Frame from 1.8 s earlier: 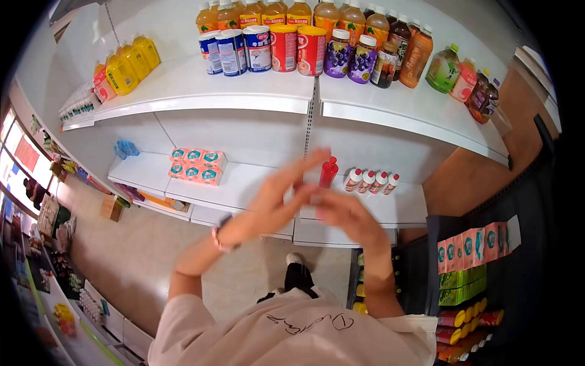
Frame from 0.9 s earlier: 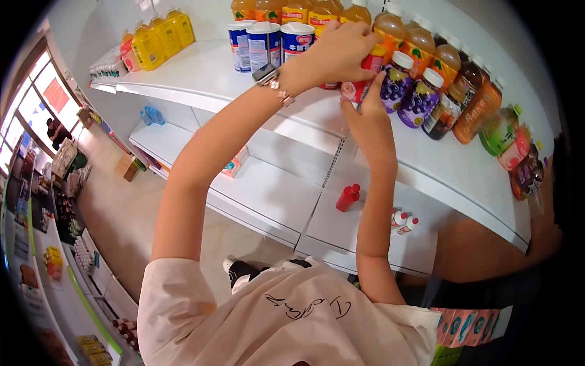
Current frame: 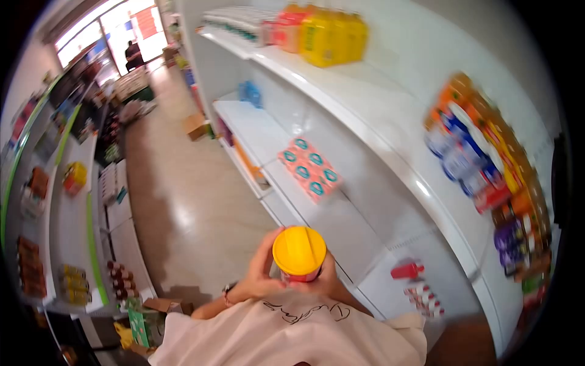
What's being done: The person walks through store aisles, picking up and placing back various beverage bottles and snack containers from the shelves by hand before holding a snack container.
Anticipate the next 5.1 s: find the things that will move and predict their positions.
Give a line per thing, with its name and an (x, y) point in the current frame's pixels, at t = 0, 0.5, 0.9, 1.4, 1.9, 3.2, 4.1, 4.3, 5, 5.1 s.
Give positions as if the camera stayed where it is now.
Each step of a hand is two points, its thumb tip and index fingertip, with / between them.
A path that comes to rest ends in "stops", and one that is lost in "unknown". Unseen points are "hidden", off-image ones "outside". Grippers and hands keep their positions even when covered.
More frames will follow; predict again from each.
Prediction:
red cup with yellow lid: (299, 255) (144, 225) (132, 159) (140, 92) (133, 74) (129, 45) (115, 46) (117, 46) (118, 39) (118, 38)
left hand: (290, 285)/(285, 228) (165, 258)/(144, 216) (146, 189)/(135, 166) (146, 107)/(138, 98) (136, 84)/(131, 81) (129, 52)/(128, 48) (115, 51)/(116, 49) (117, 51)/(118, 50) (117, 42)/(120, 41) (117, 41)/(120, 41)
right hand: (290, 281)/(297, 233) (165, 261)/(160, 215) (143, 186)/(144, 162) (147, 116)/(149, 100) (137, 88)/(141, 81) (128, 53)/(132, 50) (114, 51)/(118, 48) (116, 51)/(121, 49) (119, 43)/(121, 41) (119, 43)/(121, 41)

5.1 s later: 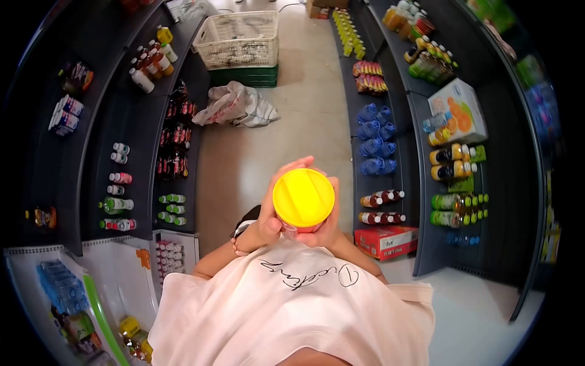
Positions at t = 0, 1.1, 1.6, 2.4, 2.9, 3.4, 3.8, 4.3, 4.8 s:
red cup with yellow lid: (303, 200) (156, 37) (119, 59) (149, 69) (190, 206) (271, 345) outside outside outside
left hand: (281, 215)/(302, 169) (135, 42)/(153, 31) (107, 65)/(108, 67) (156, 58)/(136, 102) (204, 179)/(194, 260) (272, 313)/(305, 352) outside outside outside
right hand: (291, 240)/(308, 179) (156, 52)/(165, 36) (128, 61)/(120, 59) (163, 54)/(140, 93) (193, 168)/(188, 230) (261, 328)/(251, 351) outside outside outside

